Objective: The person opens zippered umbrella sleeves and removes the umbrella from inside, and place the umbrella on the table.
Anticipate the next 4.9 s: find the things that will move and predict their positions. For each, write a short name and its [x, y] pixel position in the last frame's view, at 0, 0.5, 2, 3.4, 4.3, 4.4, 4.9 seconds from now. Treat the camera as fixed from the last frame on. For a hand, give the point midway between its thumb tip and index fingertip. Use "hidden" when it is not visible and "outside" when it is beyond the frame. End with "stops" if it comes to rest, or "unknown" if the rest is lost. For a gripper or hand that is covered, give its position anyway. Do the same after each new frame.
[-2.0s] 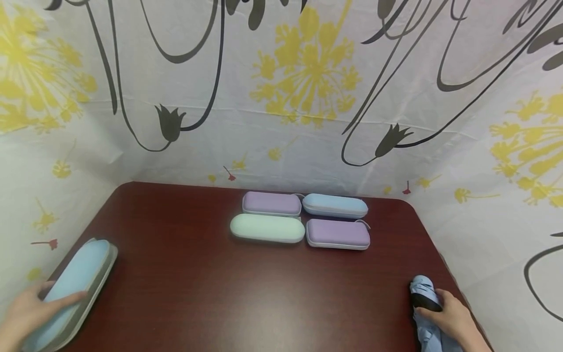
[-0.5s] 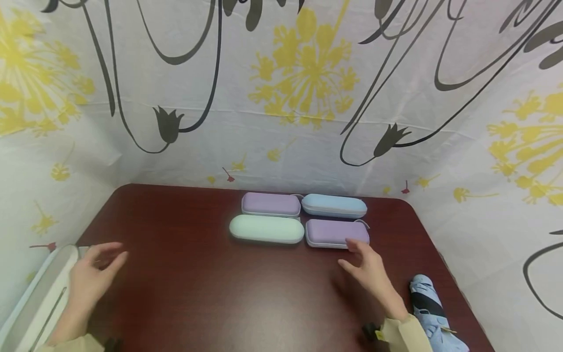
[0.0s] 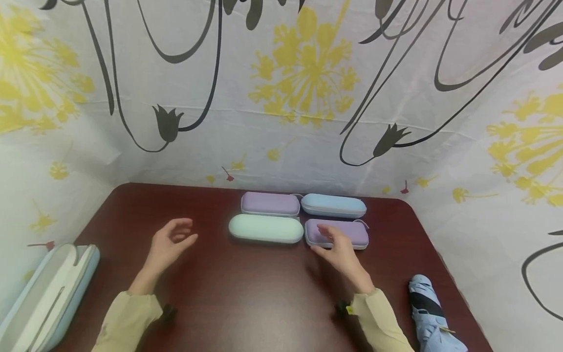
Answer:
mint green zippered umbrella case: [266, 229] [266, 229] [256, 236] [259, 276] [263, 285] stops
left hand: [198, 228] [228, 218] [234, 233] [234, 273] [242, 280] stops
right hand: [320, 237] [303, 227] [291, 237] [297, 277] [305, 271] stops

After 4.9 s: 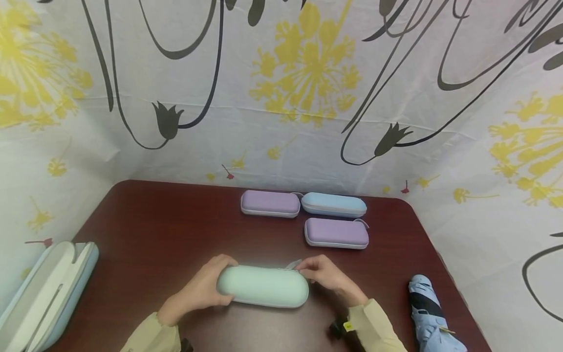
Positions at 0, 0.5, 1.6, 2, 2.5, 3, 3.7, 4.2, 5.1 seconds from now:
mint green zippered umbrella case: [263, 286] [263, 286] [263, 288] [259, 283] [259, 281] [258, 278] [258, 276] [260, 277] [259, 281]
left hand: [241, 282] [242, 282] [242, 284] [238, 279] [237, 280] [237, 281] [236, 284] [240, 293] [243, 305]
right hand: [302, 272] [304, 271] [306, 274] [313, 279] [313, 282] [310, 288] [302, 286] [292, 288] [289, 287]

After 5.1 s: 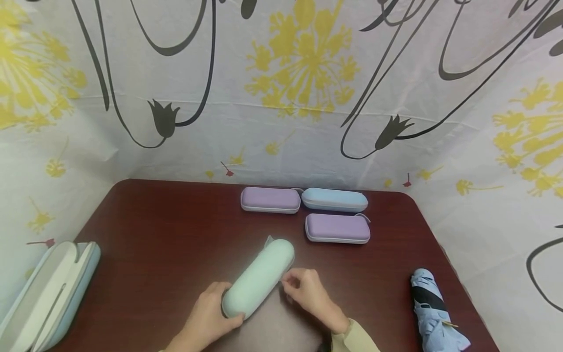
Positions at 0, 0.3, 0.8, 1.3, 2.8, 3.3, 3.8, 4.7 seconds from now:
mint green zippered umbrella case: [259, 278] [260, 279] [262, 279] [263, 280] [267, 281] [267, 284] stops
left hand: [244, 302] [248, 301] [254, 305] [260, 305] [274, 245] unknown
right hand: [290, 283] [287, 285] [285, 294] [287, 300] [294, 307] [297, 307] [302, 308] [308, 306]

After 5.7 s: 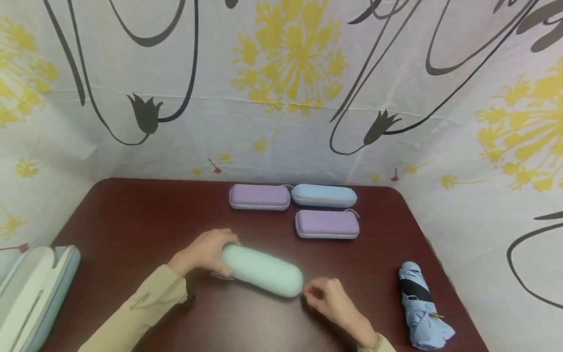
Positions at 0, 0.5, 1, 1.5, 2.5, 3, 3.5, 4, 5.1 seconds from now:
mint green zippered umbrella case: [261, 270] [258, 268] [258, 266] [258, 265] [257, 266] [253, 268] [257, 269] [257, 275] [254, 279]
left hand: [241, 262] [237, 265] [236, 267] [236, 268] [235, 268] [235, 268] [229, 263] [235, 246] [259, 236]
right hand: [311, 294] [311, 284] [304, 284] [284, 286] [258, 289] [285, 256] [294, 268] [290, 295] [269, 315]

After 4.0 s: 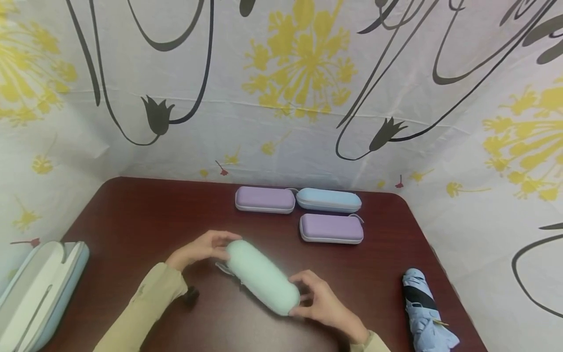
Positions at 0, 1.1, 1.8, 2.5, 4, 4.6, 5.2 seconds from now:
mint green zippered umbrella case: [261, 277] [259, 281] [253, 283] [248, 281] [247, 278] [244, 282] [216, 286]
folded mint green umbrella: hidden hidden hidden [258, 283] [264, 278] [269, 271] [316, 277]
left hand: [240, 248] [264, 238] [265, 248] [246, 247] [245, 251] [243, 256] [210, 257]
right hand: [294, 297] [273, 317] [271, 312] [274, 300] [265, 262] [274, 255] [321, 263]

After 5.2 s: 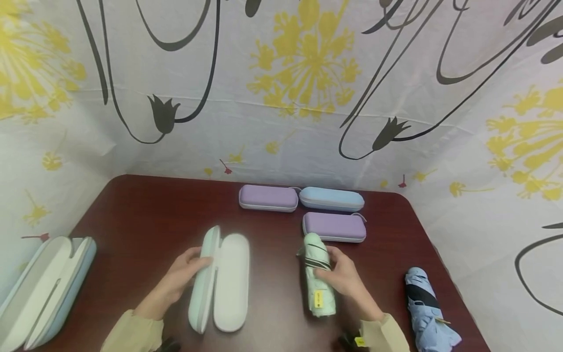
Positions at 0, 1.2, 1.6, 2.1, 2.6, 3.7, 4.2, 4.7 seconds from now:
mint green zippered umbrella case: [220, 282] [127, 280] [123, 280] [118, 281] [114, 281] [100, 284] stops
folded mint green umbrella: [318, 275] [389, 298] [393, 299] stops
left hand: [215, 254] [134, 256] [130, 258] [123, 255] [114, 253] [206, 217] [236, 202] [242, 195]
right hand: [324, 261] [395, 283] [397, 285] [394, 281] [383, 266] [318, 236] [305, 213] [297, 202]

